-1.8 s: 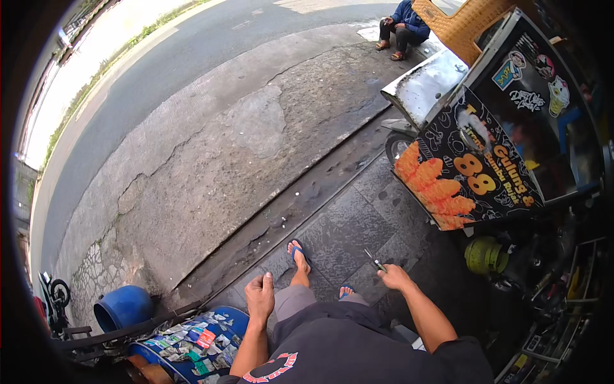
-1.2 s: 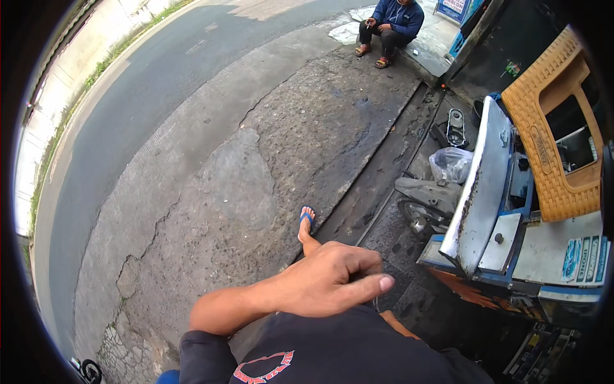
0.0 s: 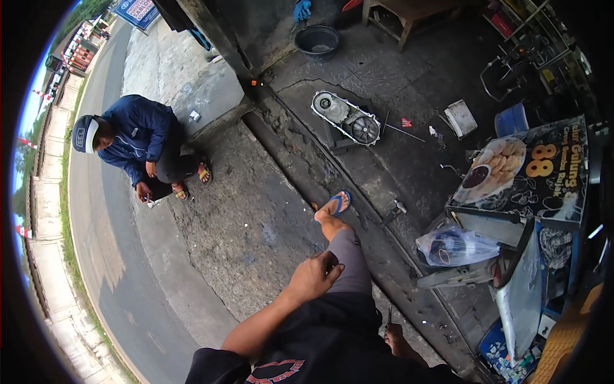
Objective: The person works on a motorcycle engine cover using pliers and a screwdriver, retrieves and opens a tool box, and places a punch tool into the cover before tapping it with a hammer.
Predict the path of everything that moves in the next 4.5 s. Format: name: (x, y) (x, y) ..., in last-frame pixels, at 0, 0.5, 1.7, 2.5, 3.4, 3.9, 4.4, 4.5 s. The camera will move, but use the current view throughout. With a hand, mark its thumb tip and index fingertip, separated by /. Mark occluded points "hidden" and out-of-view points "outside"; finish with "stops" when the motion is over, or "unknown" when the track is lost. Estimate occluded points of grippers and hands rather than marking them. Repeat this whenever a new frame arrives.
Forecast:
dark-handled snap ring pliers: (390, 320) (373, 45) (363, 134) (366, 138) (366, 139) (362, 130) (363, 133) (365, 138)
left hand: (342, 266)/(334, 265) (338, 156)/(334, 159) (354, 146)/(363, 136) (356, 145)/(364, 135) (357, 150)/(364, 138) (361, 147)/(366, 137) (358, 146)/(362, 140) (357, 145)/(361, 140)
right hand: (389, 319)/(387, 326) (372, 158)/(365, 160) (363, 143)/(360, 145) (369, 139)/(364, 139) (365, 140)/(365, 138) (365, 146)/(367, 143) (365, 150)/(362, 148) (368, 151)/(364, 149)

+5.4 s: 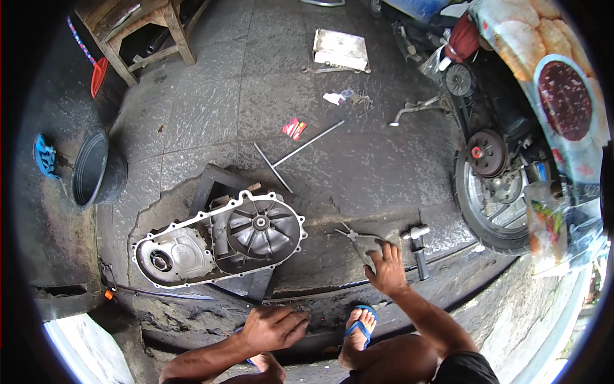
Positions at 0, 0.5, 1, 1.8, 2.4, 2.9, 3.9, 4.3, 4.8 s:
dark-handled snap ring pliers: (358, 238) (444, 299) hidden hidden hidden hidden hidden hidden hidden
left hand: (305, 324)/(305, 317) outside (465, 368)/(434, 364) (556, 233)/(544, 238) (555, 191)/(554, 197) (547, 100)/(546, 103) (545, 107)/(545, 112) (532, 88)/(533, 91) (514, 64)/(515, 67)
right hand: (370, 269)/(373, 254) outside unknown

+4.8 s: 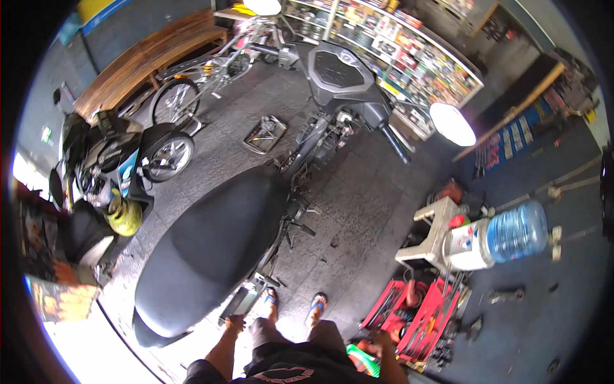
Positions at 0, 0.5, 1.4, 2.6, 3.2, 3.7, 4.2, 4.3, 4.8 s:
yellow-handled screwdriver: hidden hidden hidden hidden (269, 148) (257, 161) hidden hidden hidden
left hand: (243, 315)/(246, 319) (229, 340)/(227, 341) (81, 217)/(91, 215) (86, 131)/(92, 134) (147, 160)/(148, 168) (139, 211)/(140, 220) (132, 255)/(138, 260) (129, 249)/(136, 254) (142, 300)/(148, 298)
right hand: (370, 332)/(370, 331) (382, 290)/(382, 294) (201, 283)/(202, 283) (206, 174)/(209, 180) (271, 153)/(275, 153) (258, 170)/(262, 171) (179, 158)/(181, 156) (159, 162)/(161, 160) (109, 200)/(110, 201)

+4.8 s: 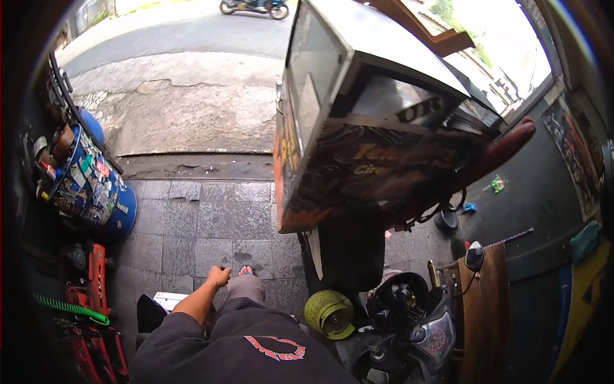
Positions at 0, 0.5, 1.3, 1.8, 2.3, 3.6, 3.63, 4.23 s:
dark-handled snap ring pliers: hidden hidden hidden hidden hidden (354, 204) (354, 204) (375, 195)
yellow-handled screwdriver: hidden hidden (266, 159) (311, 111) (361, 102) (397, 183) stops
left hand: (229, 269)/(228, 274) (224, 173)/(222, 180) (227, 94)/(226, 95) (316, 80)/(313, 83) (364, 96)/(364, 99) (398, 180)/(400, 184) stops
right hand: (346, 312)/(348, 306) (283, 224)/(286, 225) (259, 155)/(259, 161) (307, 107)/(306, 112) (359, 102)/(358, 106) (353, 195)/(352, 200) (353, 195)/(352, 200) (375, 190)/(373, 191)

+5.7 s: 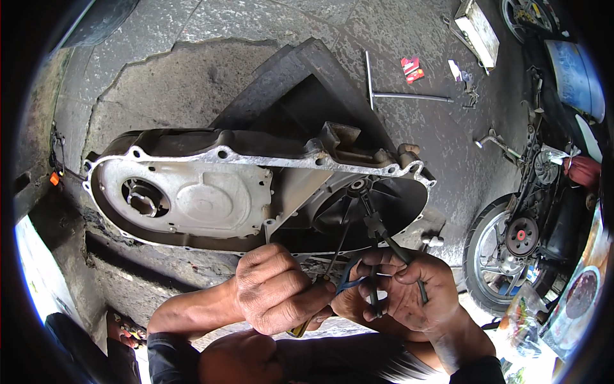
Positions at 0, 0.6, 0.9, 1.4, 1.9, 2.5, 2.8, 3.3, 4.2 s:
dark-handled snap ring pliers: (380, 235) (382, 229) (381, 227) (383, 227) (380, 225) (372, 224) (377, 227) (385, 233) (385, 229)
yellow-handled screwdriver: (324, 280) (324, 273) (322, 279) (360, 260) (372, 238) (428, 209) (454, 193) (493, 167) (491, 175)
silver motorcycle engine cover: (259, 195) (262, 193) (259, 194) (257, 195) (254, 194) (247, 196) (244, 149) stops
left hand: (331, 298)/(331, 281) (329, 296)/(330, 281) (333, 306)/(331, 292) (363, 291)/(367, 280) (376, 302)/(391, 285) (396, 301)/(413, 283) (450, 221)/(449, 206) (474, 189)/(459, 159) (479, 197)/(464, 164)
right hand: (407, 272)/(363, 259) (411, 273)/(380, 262) (407, 278)/(390, 264) (405, 277)/(391, 262) (393, 279)/(390, 274) (376, 290)/(382, 268) (407, 264)/(394, 258) (401, 261)/(391, 247) (413, 253)/(374, 242)

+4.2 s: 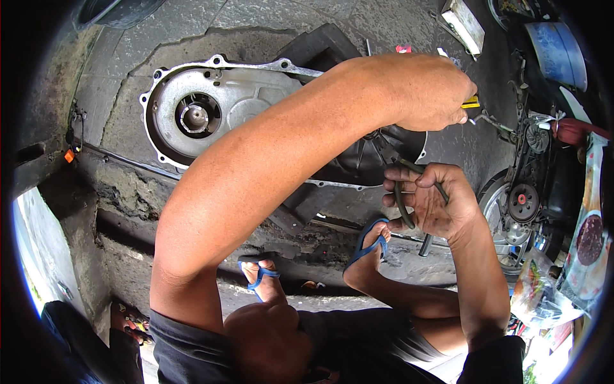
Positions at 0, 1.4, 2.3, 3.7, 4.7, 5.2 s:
dark-handled snap ring pliers: (395, 163) (407, 177) (396, 177) (399, 156) (377, 145) (407, 112)
yellow-handled screwdriver: (470, 102) (469, 144) hidden hidden (383, 33) (366, 32)
silver motorcycle engine cover: (273, 106) (273, 106) (273, 106) (273, 106) (265, 105) (261, 102)
left hand: (464, 118)/(449, 100) (461, 158)/(442, 140) (368, 209)/(385, 194) (398, 207)/(413, 185) (402, 46)/(349, 53) (394, 57)/(346, 63)
right hand: (423, 178)/(388, 177) (407, 187)/(396, 178) (403, 193)/(390, 188) (429, 182)/(423, 178) (389, 164)/(376, 161) (382, 132)/(399, 123)

